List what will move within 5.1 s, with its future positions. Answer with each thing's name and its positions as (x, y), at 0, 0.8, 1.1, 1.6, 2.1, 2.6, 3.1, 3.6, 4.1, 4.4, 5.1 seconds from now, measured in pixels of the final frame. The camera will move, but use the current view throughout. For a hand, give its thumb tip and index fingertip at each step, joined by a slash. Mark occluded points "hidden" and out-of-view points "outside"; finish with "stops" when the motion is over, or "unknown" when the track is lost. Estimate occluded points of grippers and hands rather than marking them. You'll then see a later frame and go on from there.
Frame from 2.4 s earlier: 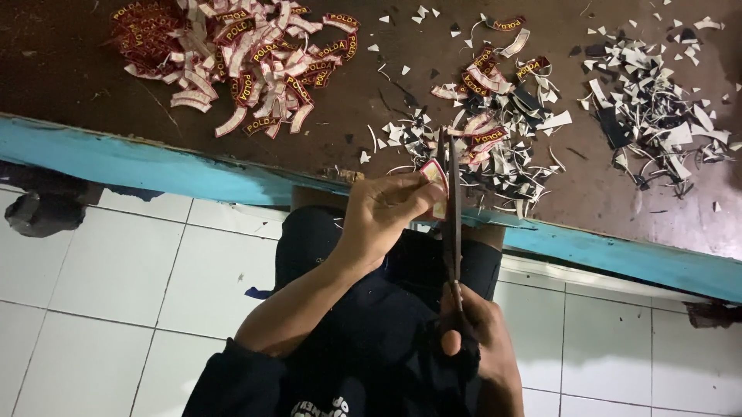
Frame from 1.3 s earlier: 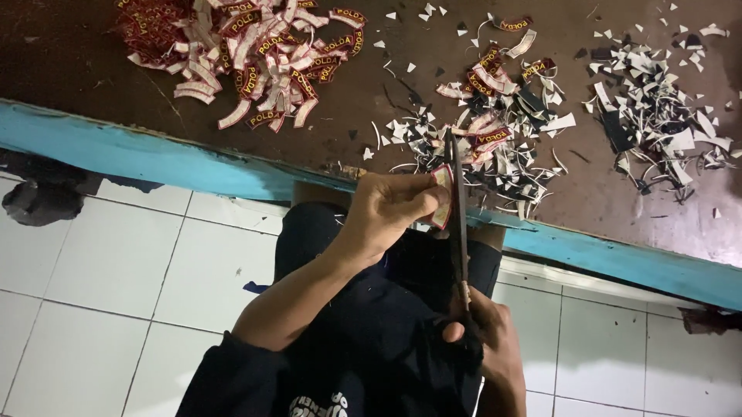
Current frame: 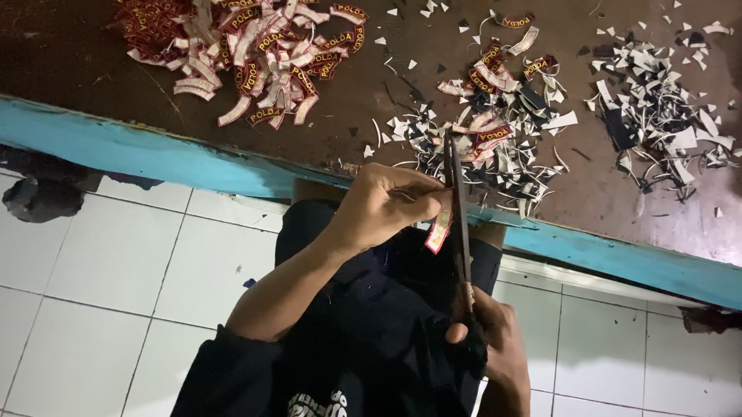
large black scissors: (461, 257) (532, 213) (575, 213) (577, 195) (538, 188) (522, 237) (531, 240) (508, 243) (459, 259) (463, 298) (469, 338)
curved red POLDA patch: (441, 225) (459, 221) (465, 228) (449, 201) (423, 169) hidden hidden hidden hidden hidden hidden
curved red POLDA patch: hidden hidden hidden hidden hidden hidden hidden (481, 113) (439, 200) (440, 225) (449, 287)
left hand: (446, 203)/(452, 196) (453, 221)/(458, 211) (469, 232)/(468, 215) (442, 195)/(435, 184) (428, 158)/(420, 152) (408, 115)/(407, 68) (491, 116)/(496, 117) (490, 109)/(483, 113) (434, 209)/(444, 193) (439, 232)/(443, 227) (466, 298)/(464, 285)
right hand: (452, 326)/(464, 329) (471, 279)/(465, 248) (459, 242)/(479, 241) (453, 251)/(478, 255) (427, 253)/(442, 258) (485, 278)/(479, 281) (501, 286)/(506, 313) (481, 296)/(472, 297) (458, 348)/(445, 332) (466, 394)/(452, 361) outside/(455, 412)

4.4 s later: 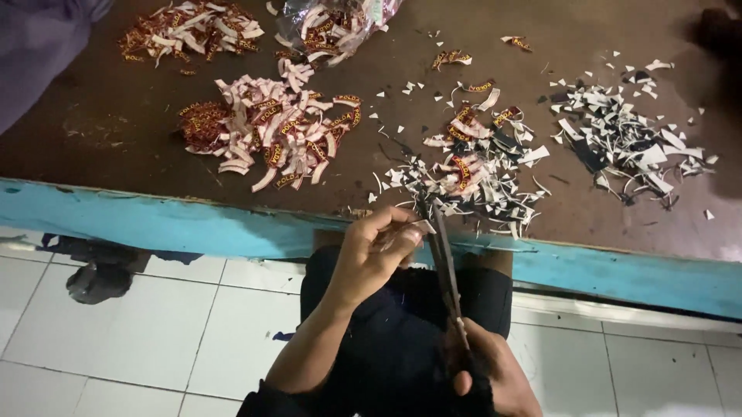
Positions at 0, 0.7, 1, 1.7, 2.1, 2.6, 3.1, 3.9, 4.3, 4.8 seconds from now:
large black scissors: (451, 295) (452, 318) (463, 315) (492, 300) (456, 318) (456, 323) (465, 326) (462, 333) (464, 338) (473, 363)
curved red POLDA patch: (417, 232) (426, 273) (439, 269) (440, 260) (408, 244) (415, 259) (421, 265) (417, 271) (421, 276) (422, 263)
left hand: (416, 236)/(421, 234) (438, 277)/(439, 272) (445, 273)/(449, 269) (437, 265)/(442, 245) (419, 260)/(407, 229) (429, 271)/(426, 254) (436, 277)/(438, 258) (439, 284)/(422, 256) (440, 288)/(425, 264) (420, 270)/(424, 250)
right hand: (458, 368)/(455, 360) outside/(459, 399) (458, 412)/(466, 394) (475, 386)/(470, 378) (459, 415)/(464, 391) outside/(470, 402) outside/(477, 410) outside/(471, 409) outside (455, 410)/(466, 406)

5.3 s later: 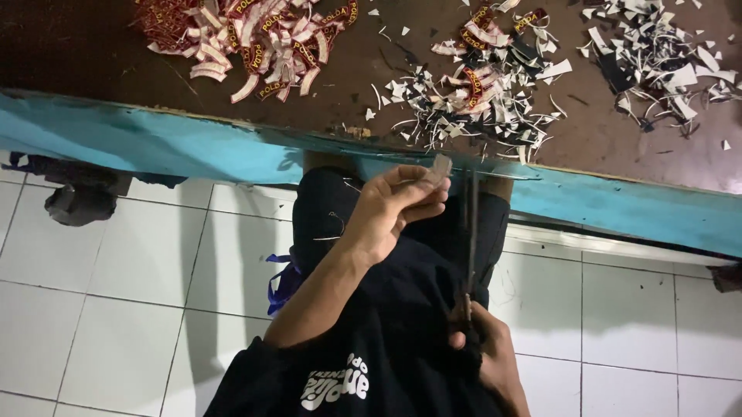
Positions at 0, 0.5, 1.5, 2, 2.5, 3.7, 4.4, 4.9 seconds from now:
curved red POLDA patch: (437, 173) (437, 183) (444, 191) (443, 189) (453, 194) (456, 209) (457, 208) (456, 215)
left hand: (428, 186)/(433, 177) (443, 197)/(442, 190) (451, 205)/(448, 200) (451, 206)/(449, 198) (449, 205)/(457, 203) stops
right hand: (450, 330)/(452, 329) (462, 346)/(455, 340) (461, 338)/(463, 337) (455, 333)/(460, 334) (466, 342)/(469, 338) (477, 348)/(474, 340) (465, 339)/(473, 338) (476, 345)/(484, 338)

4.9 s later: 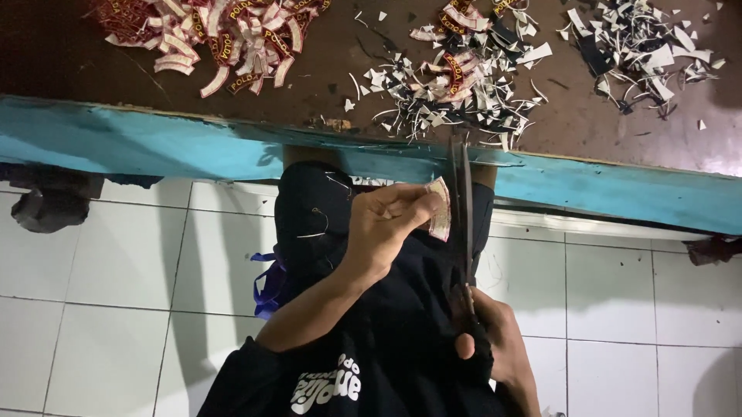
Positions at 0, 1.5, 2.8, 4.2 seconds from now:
large black scissors: (465, 264) (466, 267) (492, 257) (476, 267)
curved red POLDA patch: (441, 208) (444, 220) (446, 202) (435, 230)
left hand: (437, 202)/(439, 194) (440, 209)/(445, 204) (431, 201)/(439, 187) (432, 214)/(439, 213)
right hand: (465, 339)/(473, 329) (461, 339)/(475, 330) (478, 324)/(486, 324) (464, 331)/(493, 331)

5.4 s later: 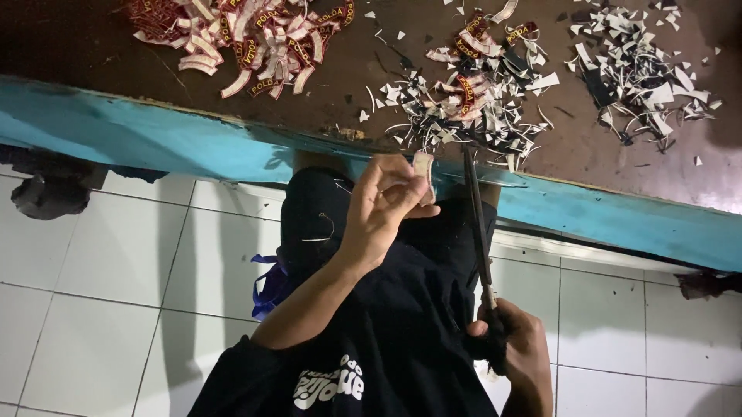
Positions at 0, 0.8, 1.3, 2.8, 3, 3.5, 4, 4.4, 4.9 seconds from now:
large black scissors: (485, 266) (486, 266) (461, 277) (457, 265) (456, 262) (454, 257) (456, 254) (459, 253) (460, 262)
curved red POLDA patch: (424, 178) (424, 171) (421, 167) (430, 179) (430, 179) (435, 186) (437, 187) (441, 189) (440, 204)
left hand: (421, 187)/(412, 177) (432, 205)/(419, 152) (421, 193)/(419, 165) (423, 202)/(429, 191) (424, 201)/(430, 190) (429, 208)/(433, 199) (432, 207)/(439, 201) (437, 207)/(449, 207) (435, 205)/(446, 198)
right hand: (467, 319)/(483, 333) (473, 322)/(483, 332) (462, 344)/(469, 335) (455, 333)/(463, 326) (453, 331)/(464, 326) (452, 325)/(461, 321) (445, 321)/(455, 318) (439, 313)/(454, 313) (458, 342)/(467, 325)

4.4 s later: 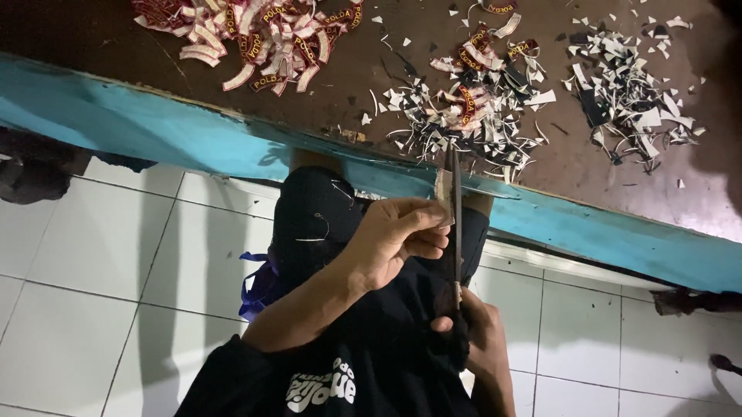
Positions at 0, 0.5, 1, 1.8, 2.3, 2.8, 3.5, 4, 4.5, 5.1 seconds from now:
large black scissors: (456, 261) (459, 270) (454, 265) (458, 261) (472, 245) (459, 243) (448, 231) (444, 227) (445, 226) (506, 181)
curved red POLDA patch: (444, 197) (446, 212) (444, 217) (451, 220) (445, 208) (291, 57) hidden hidden hidden hidden
curved red POLDA patch: (468, 105) (468, 105) (468, 105) (468, 105) (468, 105) (468, 105) (468, 105) (473, 102) (463, 78) (451, 121)
left hand: (440, 214)/(451, 214) (442, 213)/(450, 206) (440, 216)/(445, 214) (444, 220)/(454, 220) (438, 203)/(443, 204) (291, 65)/(284, 61) (391, 77)/(395, 47) (470, 105)/(456, 98) (447, 85)/(448, 82) (428, 127)/(433, 115)
right hand: (434, 319)/(448, 319) (456, 349)/(462, 332) (447, 337)/(456, 328) (441, 327)/(455, 323) (448, 310)/(444, 302) (440, 282)/(440, 295) (429, 255)/(427, 273) (424, 253)/(425, 268) (426, 251)/(425, 267) (468, 209)/(457, 203)

